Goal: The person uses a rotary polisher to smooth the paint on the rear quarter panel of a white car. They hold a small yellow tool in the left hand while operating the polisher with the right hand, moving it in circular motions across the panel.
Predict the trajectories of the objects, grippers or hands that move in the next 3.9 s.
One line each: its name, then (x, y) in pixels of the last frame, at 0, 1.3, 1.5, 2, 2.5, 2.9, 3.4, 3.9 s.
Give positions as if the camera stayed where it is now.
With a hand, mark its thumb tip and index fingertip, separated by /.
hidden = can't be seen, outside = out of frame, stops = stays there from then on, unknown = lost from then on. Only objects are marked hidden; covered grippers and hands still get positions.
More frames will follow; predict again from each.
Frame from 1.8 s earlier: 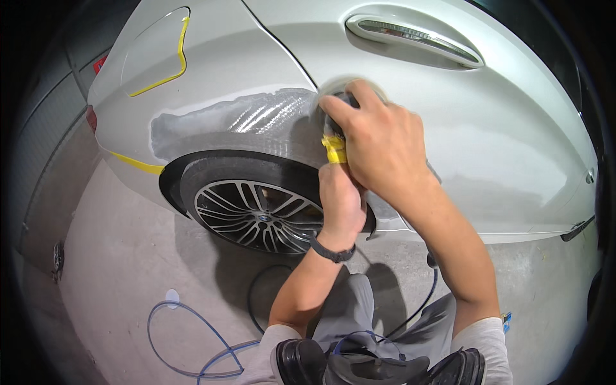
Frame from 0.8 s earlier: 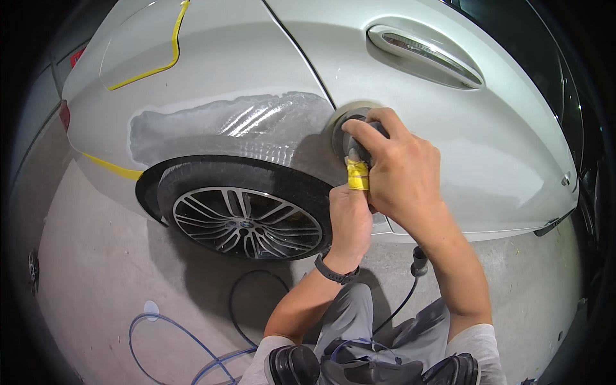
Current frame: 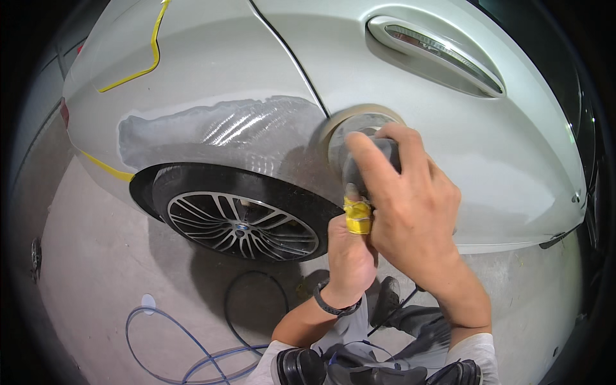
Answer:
gray round rotary polisher: (366, 149) (357, 136) (349, 119) (321, 112) (315, 107) (361, 173) (321, 146) (277, 127)
left hand: (354, 204)/(379, 209) (352, 186)/(377, 186) (343, 180)/(369, 181) (314, 172)/(339, 169) (289, 163)/(311, 138) (347, 216)/(354, 202) (314, 209)/(297, 168) (273, 205)/(248, 169)
right hand: (370, 183)/(360, 145) (364, 160)/(348, 129) (357, 150)/(340, 116) (327, 148)/(319, 123) (304, 141)/(296, 117) (349, 197)/(346, 168) (297, 170)/(292, 147) (253, 153)/(257, 143)

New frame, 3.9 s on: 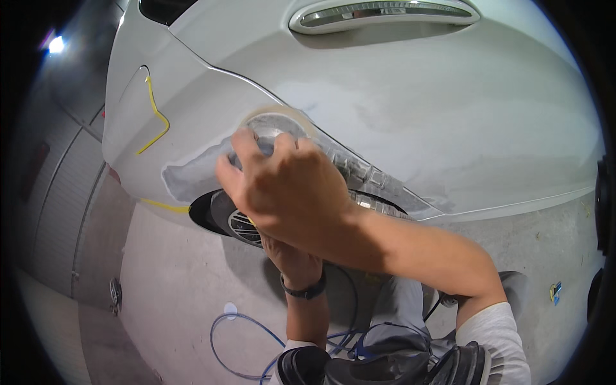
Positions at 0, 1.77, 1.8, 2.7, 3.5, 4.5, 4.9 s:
gray round rotary polisher: (272, 144) (299, 113) (306, 118) (391, 114) (462, 152) (344, 115) (455, 107)
left hand: (291, 209)/(266, 183) (303, 174)/(315, 148) (304, 174)/(316, 147) (386, 162)/(405, 176) (451, 188)/(457, 193) (323, 172)/(332, 142) (448, 148)/(456, 144)
right hand: (256, 174)/(255, 166) (297, 149)/(282, 131) (299, 151)/(287, 134) (394, 146)/(385, 121) (456, 171)/(456, 144) (330, 149)/(326, 132) (456, 132)/(453, 104)

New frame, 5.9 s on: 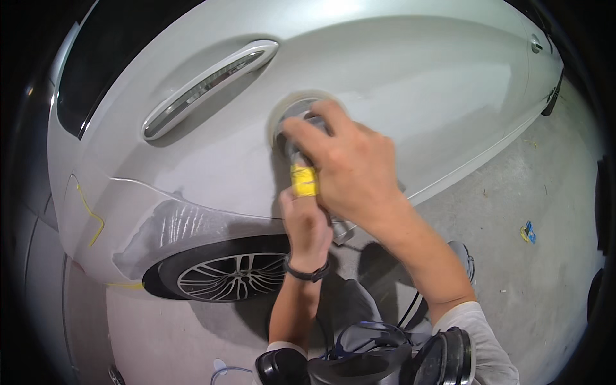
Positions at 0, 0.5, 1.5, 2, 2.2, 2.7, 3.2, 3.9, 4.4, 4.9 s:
gray round rotary polisher: (306, 126) (328, 124) (420, 95) (239, 173) (335, 135) (259, 174) (292, 132) (463, 80) (401, 93) (498, 76)
left hand: (301, 169)/(313, 163) (327, 160)/(344, 165) (425, 117)/(426, 144) (241, 221)/(245, 197) (333, 172)/(350, 181) (267, 216)/(263, 192) (230, 142)/(216, 108) (163, 89)/(161, 97) (144, 100)/(142, 109) (134, 109)/(127, 121)
right hand: (308, 156)/(293, 132) (333, 146)/(318, 118) (412, 106)/(424, 80) (242, 203)/(224, 186) (337, 159)/(327, 132) (262, 203)/(243, 188) (284, 163)/(277, 127) (458, 81)/(469, 65) (396, 115)/(387, 86) (495, 74)/(502, 64)

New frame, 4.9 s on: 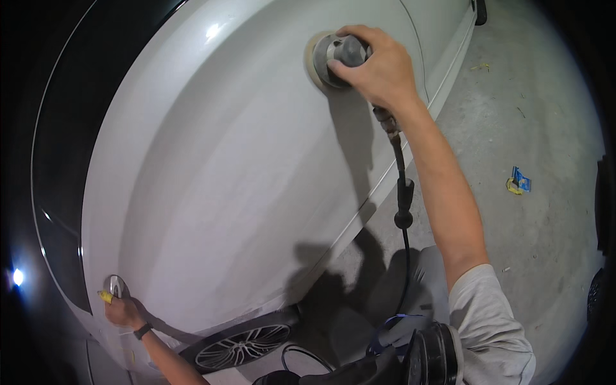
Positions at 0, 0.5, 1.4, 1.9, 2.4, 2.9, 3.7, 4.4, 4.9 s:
gray round rotary polisher: (339, 61) (219, 246) (274, 167) (366, 110) (363, 93) (317, 148) (217, 294) (218, 309) (221, 312)
white car door: (236, 164) (236, 164) (236, 164) (236, 164) (236, 164) (236, 164) (236, 164) (236, 164) (195, 212)
left hand: (105, 289)/(108, 291) (104, 288)/(110, 290) (100, 287)/(103, 288) (97, 290)/(102, 293) (99, 291)/(104, 297) (97, 291)/(105, 296) (107, 275)/(105, 265) (105, 267)/(97, 250) (106, 272)/(105, 271)
right hand: (331, 63)/(336, 36) (227, 262)/(203, 257) (274, 193)/(261, 174) (356, 113)/(367, 92) (352, 101)/(363, 78) (314, 165)/(311, 144) (229, 303)/(213, 299) (224, 311)/(211, 313) (228, 318)/(216, 318)

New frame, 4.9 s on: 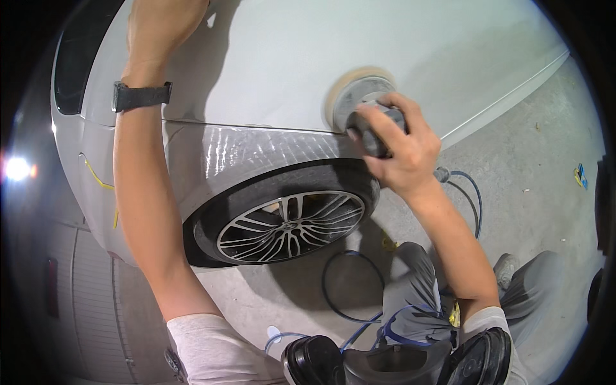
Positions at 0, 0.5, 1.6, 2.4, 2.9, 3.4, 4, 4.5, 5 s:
gray round rotary polisher: (369, 112) (318, 138) (432, 182) (435, 179) (429, 177) (396, 182) (424, 181) (428, 175) (418, 185)
white car door: (298, 43) (355, 51) (335, 76) (338, 67) (330, 63) (324, 66) (321, 71) (308, 71) (317, 66)
left hand: outside outside outside outside outside/(121, 5) outside/(112, 0) outside/(104, 19) (105, 12)/(99, 20) (110, 2)/(101, 20)
right hand: (361, 134)/(362, 114) (318, 171)/(304, 152) (415, 191)/(435, 178) (418, 187)/(438, 174) (413, 191)/(430, 177) (383, 207)/(399, 196) (410, 194)/(433, 177) (414, 187)/(435, 173) (405, 196)/(423, 181)

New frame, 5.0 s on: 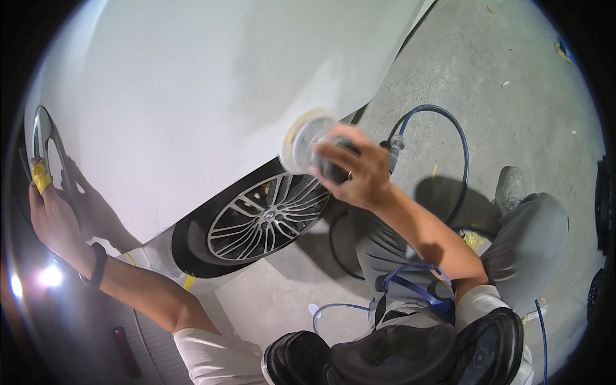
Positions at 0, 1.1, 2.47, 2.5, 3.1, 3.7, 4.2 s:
gray round rotary polisher: (319, 147) (340, 110) (276, 150) (275, 143) (272, 103) (263, 40) (226, 133)
white car door: (197, 87) (202, 88) (195, 91) (196, 88) (200, 79) (203, 43) (197, 55)
left hand: (40, 181)/(45, 183) (43, 184)/(44, 182) (46, 187)/(51, 188) (47, 187)/(52, 188) (51, 186)/(52, 183) (58, 178)/(63, 188) (56, 181)/(61, 189)
right hand: (315, 163)/(314, 145) (333, 134)/(335, 114) (281, 164)/(268, 160) (281, 163)/(268, 158) (279, 130)/(264, 118) (269, 70)/(250, 46) (242, 165)/(210, 156)

